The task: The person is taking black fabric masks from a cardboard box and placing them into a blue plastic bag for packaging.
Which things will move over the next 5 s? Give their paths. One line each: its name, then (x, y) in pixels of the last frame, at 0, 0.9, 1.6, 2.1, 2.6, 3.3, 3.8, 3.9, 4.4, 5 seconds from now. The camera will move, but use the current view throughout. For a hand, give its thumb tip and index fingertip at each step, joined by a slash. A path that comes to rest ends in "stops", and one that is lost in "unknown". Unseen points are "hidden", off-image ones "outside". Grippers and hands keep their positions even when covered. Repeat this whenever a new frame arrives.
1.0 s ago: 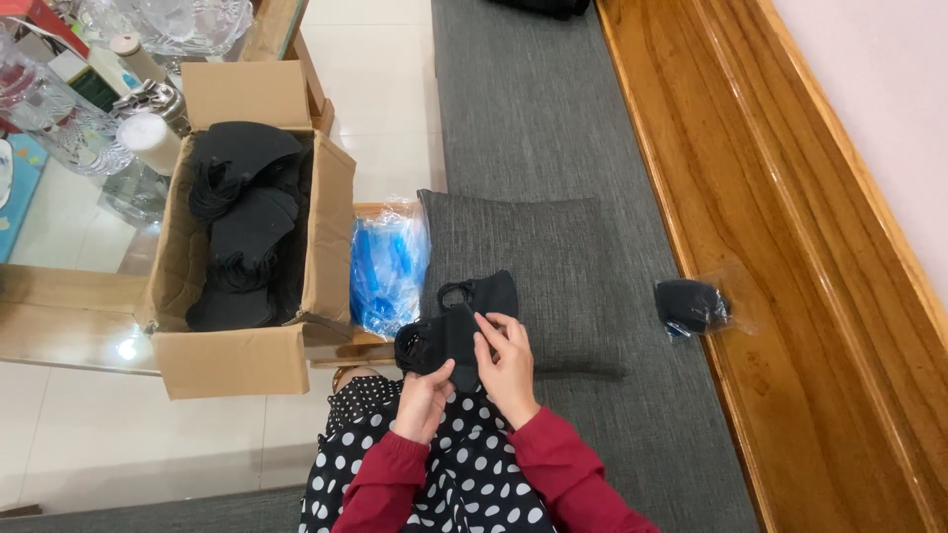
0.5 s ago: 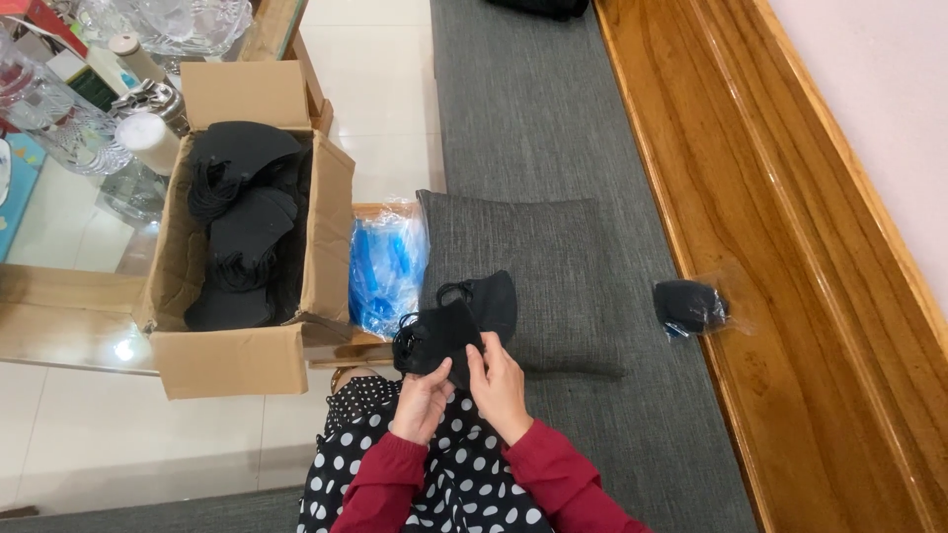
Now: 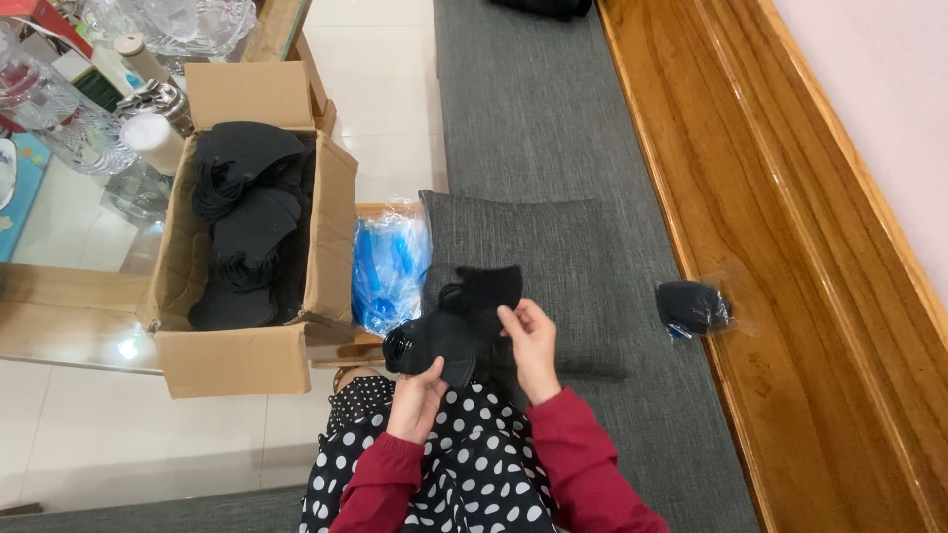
black fabric mask: hidden hidden hidden hidden (465, 345) (460, 344) (451, 335) (449, 336) (491, 287) (492, 299)
left hand: (438, 363)/(438, 345) (440, 367)/(440, 351) (444, 369)/(445, 354) (449, 365)/(448, 349) (454, 370)/(452, 351) (454, 369)/(455, 353) (450, 366)/(449, 347) (450, 367)/(449, 349) (435, 365)/(435, 348) (438, 367)/(438, 352)
right hand: (502, 312)/(499, 307) (508, 317)/(526, 303) (509, 318)/(516, 306) (503, 323)/(496, 318) (481, 327)/(478, 313) (476, 343)/(477, 320) (475, 354)/(479, 343) (473, 354)/(474, 342) (514, 304)/(515, 300) (513, 310)/(519, 304)

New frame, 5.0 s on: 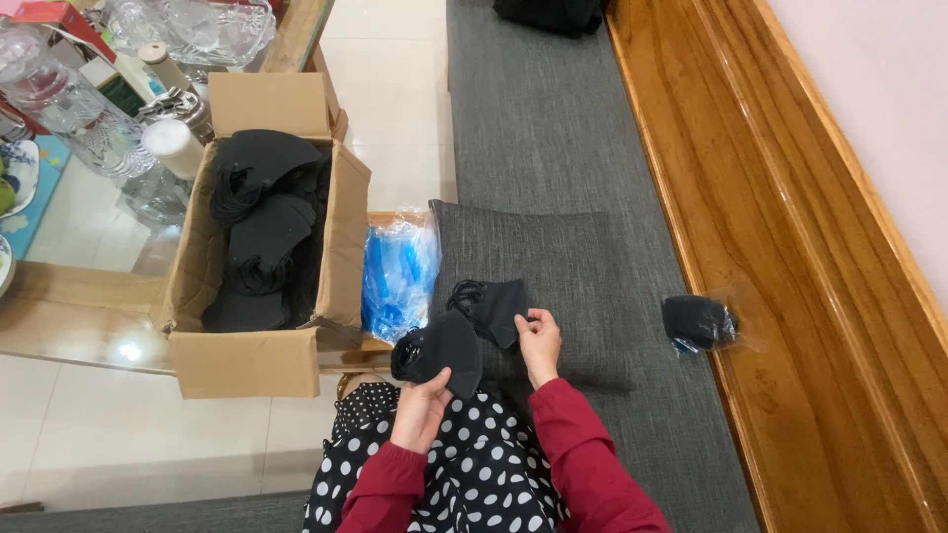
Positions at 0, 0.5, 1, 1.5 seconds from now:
right hand: (519, 319)/(526, 313) (517, 321)/(530, 311) (516, 321)/(529, 311) (504, 327)/(499, 325)

